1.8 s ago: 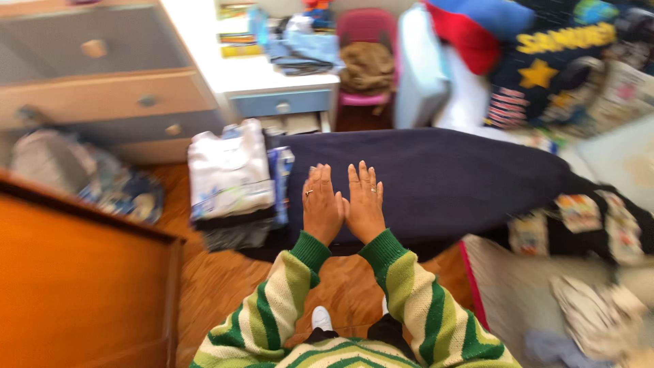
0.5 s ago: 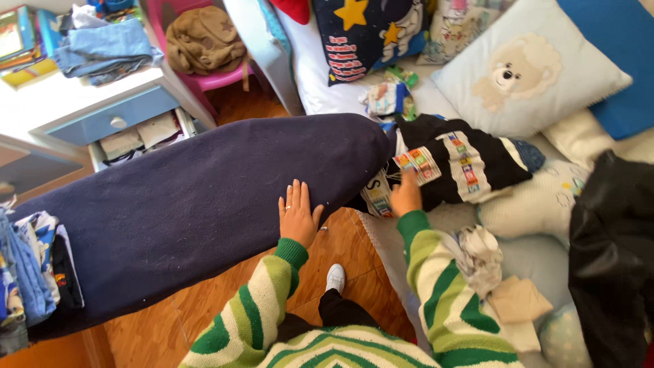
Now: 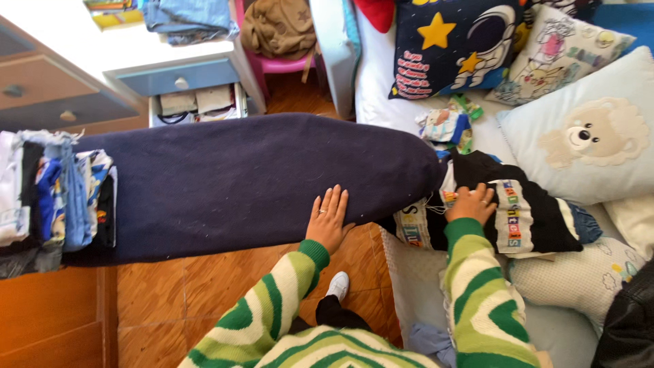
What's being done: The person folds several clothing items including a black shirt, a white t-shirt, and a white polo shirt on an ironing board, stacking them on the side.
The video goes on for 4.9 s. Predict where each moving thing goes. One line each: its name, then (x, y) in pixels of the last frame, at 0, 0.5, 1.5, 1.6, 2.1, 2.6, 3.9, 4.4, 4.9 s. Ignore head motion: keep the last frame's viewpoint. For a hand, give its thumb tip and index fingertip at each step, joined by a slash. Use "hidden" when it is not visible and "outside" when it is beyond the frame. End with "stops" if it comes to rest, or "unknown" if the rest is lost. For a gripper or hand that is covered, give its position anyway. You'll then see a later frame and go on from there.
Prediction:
black t-shirt with colorful lettering: (490, 208) (494, 205) (346, 132) (302, 144) (300, 177) (267, 169) (294, 192) (287, 191) (278, 190)
left hand: (354, 226)/(346, 191) (352, 227)/(344, 193) (214, 187)/(258, 181) (192, 187)/(229, 178) (239, 209)/(232, 200) (193, 166)/(188, 151) (145, 239)/(106, 219) (191, 207)/(178, 209) (113, 134)/(118, 122)
right hand: (451, 207)/(461, 194) (479, 232)/(488, 230) (310, 149)/(316, 158) (253, 169)/(260, 173) (225, 241)/(211, 231) (306, 202)/(304, 198) (385, 184)/(394, 172) (369, 190)/(371, 181) (383, 112)/(387, 111)

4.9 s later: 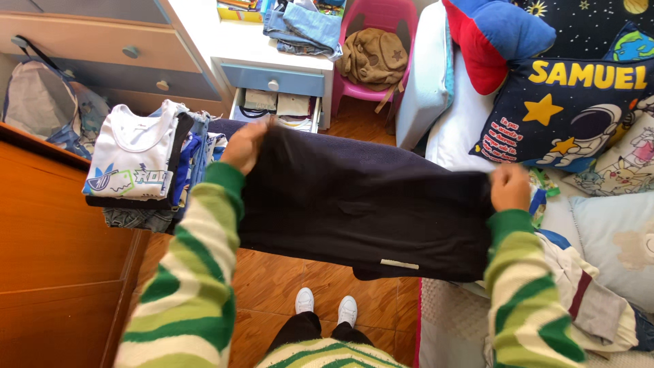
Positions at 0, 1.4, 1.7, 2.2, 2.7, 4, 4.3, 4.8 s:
black t-shirt with colorful lettering: (363, 210) (364, 204) (369, 193) (374, 169) (409, 94) (375, 204) (374, 207) (369, 207)
left hand: (270, 125)/(276, 115) (237, 207)/(226, 214) (201, 179)/(201, 175) (228, 132)/(217, 118) (188, 46)/(191, 44) (274, 196)/(268, 183) (242, 220)/(244, 210) (272, 262)/(255, 238)
right hand: (498, 170)/(501, 170) (470, 260)/(479, 262) (554, 239)/(553, 230) (540, 153)/(548, 168) outside (504, 246)/(511, 248) (537, 262)/(535, 267) (491, 288)/(497, 281)

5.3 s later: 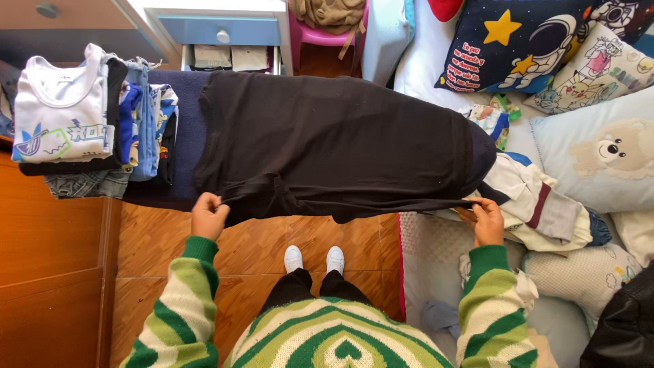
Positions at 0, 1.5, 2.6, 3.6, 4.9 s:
black t-shirt with colorful lettering: (337, 146) (342, 77) (336, 140) (332, 138) (339, 133)
left hand: (223, 206)/(218, 205) (174, 34)/(160, 45) (203, 183)/(195, 190) (306, 170)/(274, 144) (220, 163)/(193, 146)
right hand: (474, 204)/(472, 198) (507, 65)/(510, 60) (468, 167)/(477, 168) (369, 168)/(380, 147) (260, 111)/(263, 92)

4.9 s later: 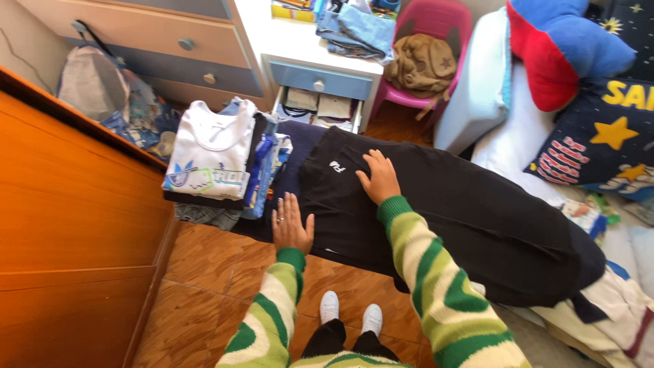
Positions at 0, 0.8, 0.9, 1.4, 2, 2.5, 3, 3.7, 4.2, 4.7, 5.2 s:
black t-shirt with colorful lettering: (434, 213) (426, 214) (429, 212) (432, 212) (430, 214) (426, 212) (437, 224) (437, 226) (435, 240) stops
left hand: (312, 216)/(293, 195) (307, 224)/(297, 203) (305, 230)/(307, 213) (347, 251)/(328, 214) (362, 248)/(344, 213) (345, 181)/(320, 160) (361, 132)/(340, 132) (318, 180)/(321, 177) (323, 180)/(316, 170) (303, 241)/(306, 241) (302, 256)/(314, 251)
right hand: (357, 173)/(364, 156) (391, 233)/(387, 225) (400, 237)/(395, 233) (398, 224)/(395, 217) (415, 218)/(439, 198) (536, 202)/(562, 205) (530, 193)/(531, 202) (575, 254)/(588, 235) (578, 259)/(580, 252) (572, 280)/(574, 275) (573, 290)/(570, 280)

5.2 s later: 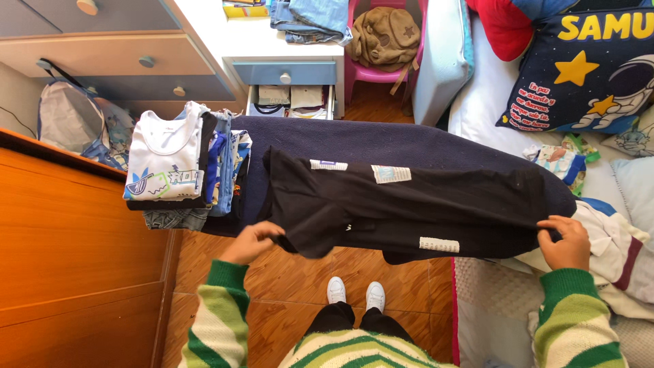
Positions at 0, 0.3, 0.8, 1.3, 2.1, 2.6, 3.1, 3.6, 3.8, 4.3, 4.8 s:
black t-shirt with colorful lettering: (401, 206) (395, 207) (390, 211) (392, 201) (397, 199) (393, 203) (396, 205) (399, 208) (404, 203) (400, 199) (395, 193)
left hand: (273, 242)/(284, 234) (275, 173)/(268, 177) (279, 154)/(271, 160) (264, 144)/(264, 151) (305, 160)/(273, 143) (296, 245)/(292, 220) (282, 235)/(285, 231) (326, 183)/(323, 176) (330, 173)/(332, 167) (348, 168)/(353, 161) (369, 182)/(367, 170)
right hand: (544, 230)/(539, 221) (535, 196)/(542, 191) (522, 168)/(537, 179) (540, 167)/(551, 176) (496, 182)/(536, 178) (331, 249)/(336, 214) (316, 263)/(306, 225) (350, 208)/(349, 206) (354, 218)/(358, 204) (345, 221)/(356, 228) (407, 233)/(409, 234)

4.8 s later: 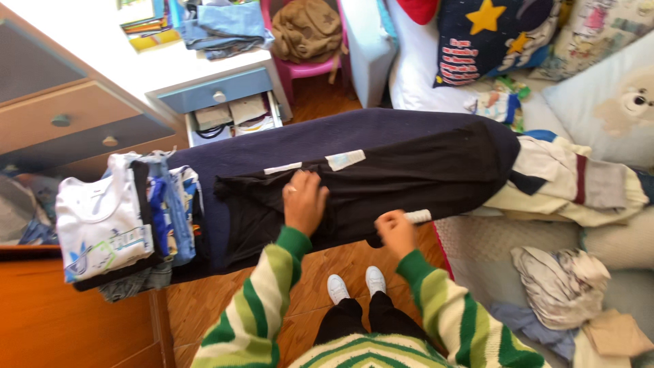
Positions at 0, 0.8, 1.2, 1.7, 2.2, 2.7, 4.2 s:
black t-shirt with colorful lettering: (353, 189) (366, 197) (364, 197) (335, 209) (329, 206) (325, 207) (321, 208)
left hand: (325, 187)/(319, 175) (338, 209)/(337, 208) (412, 230)/(388, 192) (330, 177)/(368, 169) (352, 182)/(340, 168) (388, 200)/(361, 174) (405, 242)/(370, 205)
right hand: (378, 221)/(380, 221) (492, 173)/(507, 173) (470, 180)/(484, 185) (395, 194)/(399, 171) (387, 188)/(387, 165) (376, 178)/(377, 154) (409, 202)/(419, 195)

